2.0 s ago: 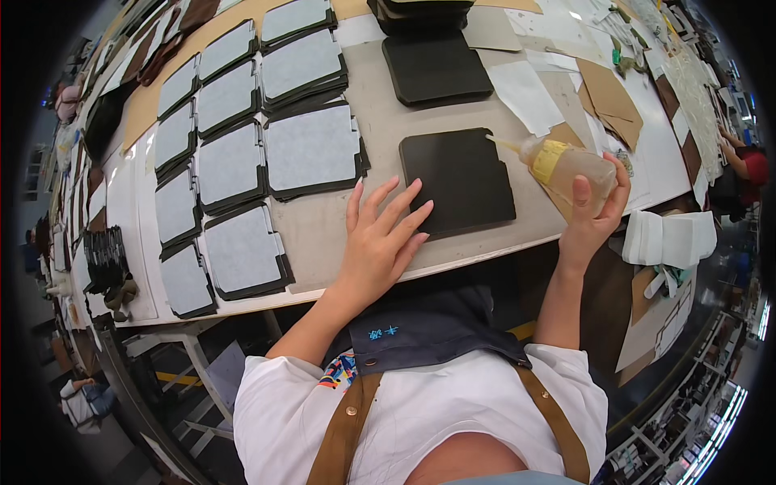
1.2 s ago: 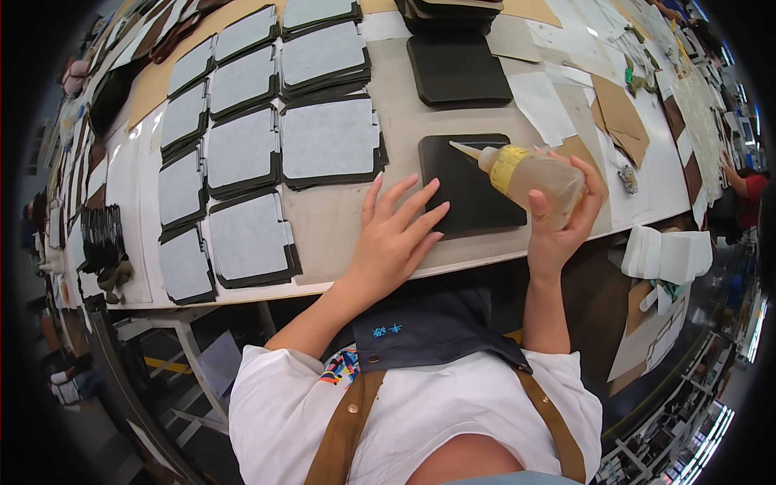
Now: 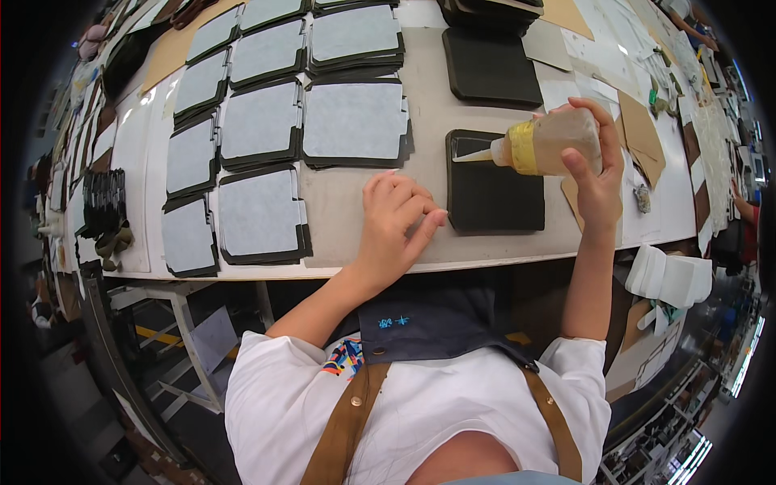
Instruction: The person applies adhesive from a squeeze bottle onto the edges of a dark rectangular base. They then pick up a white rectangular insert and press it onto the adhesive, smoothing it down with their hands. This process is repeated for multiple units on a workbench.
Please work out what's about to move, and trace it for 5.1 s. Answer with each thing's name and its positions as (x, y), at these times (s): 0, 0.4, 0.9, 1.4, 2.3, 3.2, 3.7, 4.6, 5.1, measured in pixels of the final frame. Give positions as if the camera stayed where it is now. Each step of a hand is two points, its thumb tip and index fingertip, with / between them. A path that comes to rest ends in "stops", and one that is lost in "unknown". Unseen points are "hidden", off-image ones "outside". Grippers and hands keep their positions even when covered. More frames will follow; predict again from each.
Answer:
glue squeeze bottle with yellow tape: (546, 144) (544, 183) (624, 154) (616, 148) (620, 173) (616, 188) (625, 234) (584, 285) (536, 282)
right hand: (561, 152)/(572, 102) (564, 197)/(562, 130) (656, 167)/(644, 138) (633, 151)/(638, 123) (635, 183)/(642, 143) (631, 202)/(637, 153) (656, 251)/(642, 206) (584, 307)/(622, 287) (516, 313)/(586, 276)

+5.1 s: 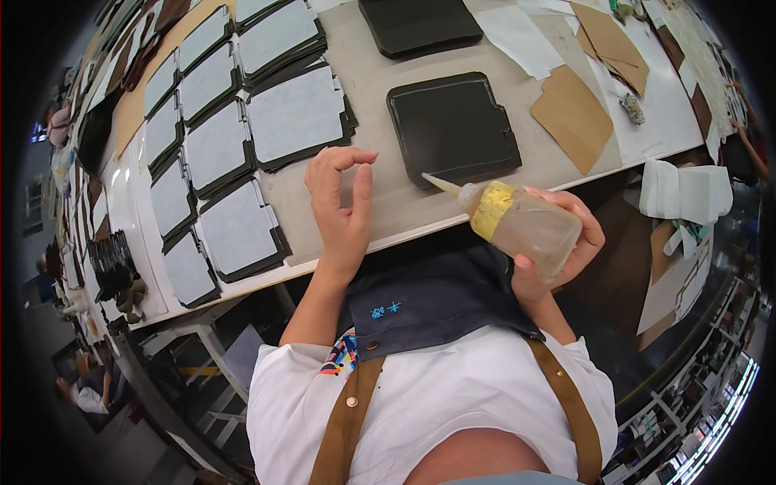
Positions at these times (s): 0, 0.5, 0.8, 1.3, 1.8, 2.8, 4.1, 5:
glue squeeze bottle with yellow tape: (521, 226) (627, 152) (623, 142) stops
thin white insert sheet: (519, 40) (519, 40) (519, 40) (524, 11) (438, 145) (453, 124) (447, 129) (445, 128)
left hand: (363, 168)/(365, 158) (363, 170)/(365, 163) (356, 170)/(360, 162) (395, 146)/(431, 120) (406, 134)/(420, 116) (418, 146)/(413, 119) (415, 149)/(407, 125) (425, 149)/(420, 106)
right hand: (505, 266)/(580, 207) (653, 173)/(648, 159) (586, 95)/(621, 82) (543, 96)/(527, 61) (502, 196)/(511, 130) (490, 112)/(499, 113) (492, 117)/(490, 103) (467, 140)/(472, 80)

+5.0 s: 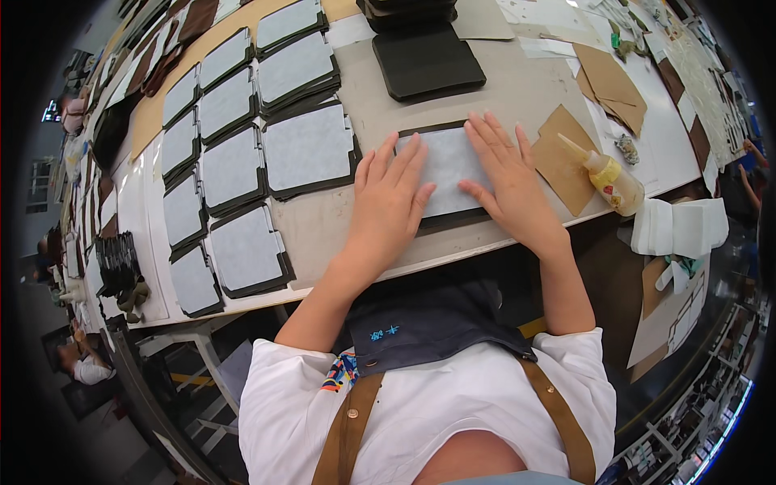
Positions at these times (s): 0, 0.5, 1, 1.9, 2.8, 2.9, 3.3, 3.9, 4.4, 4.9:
dark notched rectangular base: (445, 171) (445, 171) (445, 171) (447, 172) (379, 127) (362, 112) (297, 70) stops
thin white insert sheet: (445, 171) (447, 168) (448, 170) (446, 172) (379, 127) (362, 112) (296, 69) (302, 66) stops
left hand: (425, 189)/(423, 149) (432, 249)/(434, 186) (421, 268)/(425, 202) (404, 250)/(407, 222) (340, 127)/(338, 126) (320, 105)/(320, 107) (267, 71)/(258, 67) (281, 78)/(283, 67) (424, 226)/(395, 235) (438, 233)/(429, 243)
right hand: (465, 183)/(473, 126) (457, 254)/(468, 175) (473, 236)/(500, 159) (466, 218)/(473, 209) (486, 210)/(491, 196) (494, 200)/(499, 186) (502, 184)/(505, 173) (502, 183)/(509, 174) (638, 235)/(654, 235) (631, 229)/(665, 224)

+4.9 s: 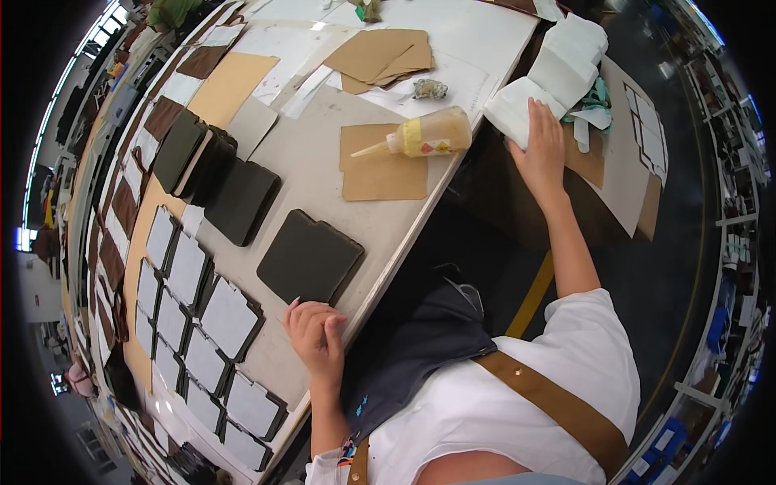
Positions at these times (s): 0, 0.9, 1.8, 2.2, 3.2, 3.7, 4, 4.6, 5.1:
glue squeeze bottle with yellow tape: (430, 135) (430, 135) (430, 135) (430, 135) (430, 135) (430, 135) (441, 134) (483, 88) (381, 153)
stack of white inserts: (523, 109) (354, 219) (365, 214) (325, 224) (252, 136) (294, 115) stops
left hand: (335, 312)/(339, 320) (295, 268)/(307, 234) (308, 264)/(312, 231) (313, 263)/(276, 243) (218, 167)/(231, 147) (234, 157)/(215, 142) (259, 258)/(258, 258) (357, 257)/(313, 216) (387, 322)/(379, 288)
right hand: (511, 135)/(532, 99) (406, 190)/(386, 176) (410, 193)/(401, 167) (377, 223)/(394, 163) (416, 196)/(415, 159) (465, 184)/(463, 164) (461, 126)/(469, 101) (520, 86)/(493, 77) (385, 161)/(395, 94)

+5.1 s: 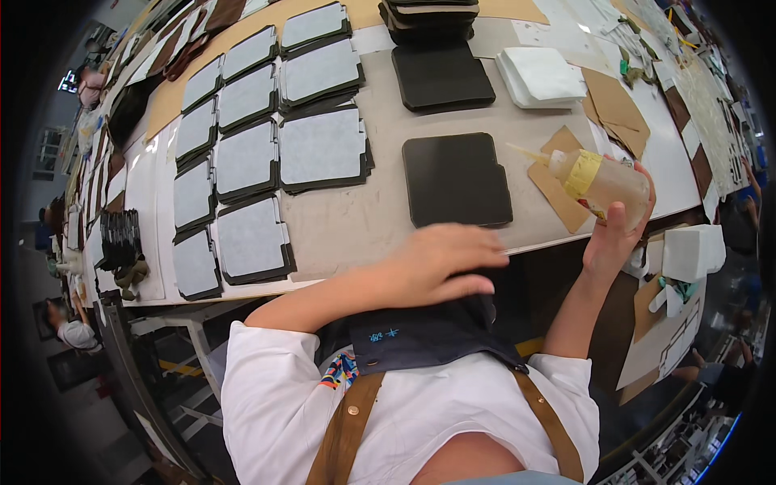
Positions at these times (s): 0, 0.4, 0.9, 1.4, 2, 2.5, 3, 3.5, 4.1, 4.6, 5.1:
glue squeeze bottle with yellow tape: (599, 184) (576, 174) (573, 172) (559, 173) (509, 170) (501, 136) (481, 124) (487, 161) (590, 131) (575, 118) (578, 137)
left hand: (482, 290)/(501, 260) (428, 200)/(426, 196) (400, 184)/(394, 194) unknown
right hand: (615, 200)/(636, 164) (581, 178)/(619, 156) (583, 174)/(616, 155) (567, 179)/(605, 156) (505, 184)/(561, 144) (510, 152)/(550, 94) (490, 141)/(511, 71) (506, 176)/(507, 101) (622, 134)/(606, 108) (595, 124)/(599, 95) (599, 143)/(601, 104)

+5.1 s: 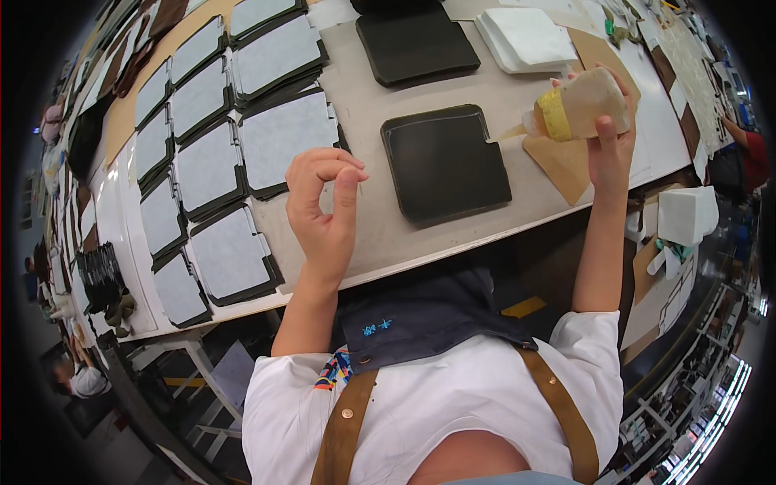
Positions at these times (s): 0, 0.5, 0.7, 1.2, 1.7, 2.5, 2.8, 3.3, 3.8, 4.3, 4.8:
glue squeeze bottle with yellow tape: (577, 107) (585, 118) (591, 132) (583, 134) (605, 176) (572, 249) (548, 253) (529, 242) (611, 171) (625, 185) (625, 185)
left hand: (353, 167)/(355, 180) (352, 165)/(357, 179) (352, 165)/(357, 179) (347, 166)/(350, 176) (348, 164)/(352, 176) (336, 160)/(337, 156) (337, 158)/(339, 157) (334, 158)/(336, 159) (339, 161)/(339, 161) (424, 136)/(416, 136) (503, 77)/(493, 70)
right hand: (603, 114)/(597, 69) (610, 130)/(606, 77) (614, 145)/(611, 88) (614, 155)/(601, 88) (638, 194)/(622, 139) (563, 271)/(624, 246) (527, 284)/(607, 251) (540, 286)/(585, 219) (630, 186)/(652, 194) (508, 55)/(514, 50) (509, 50)/(512, 48)

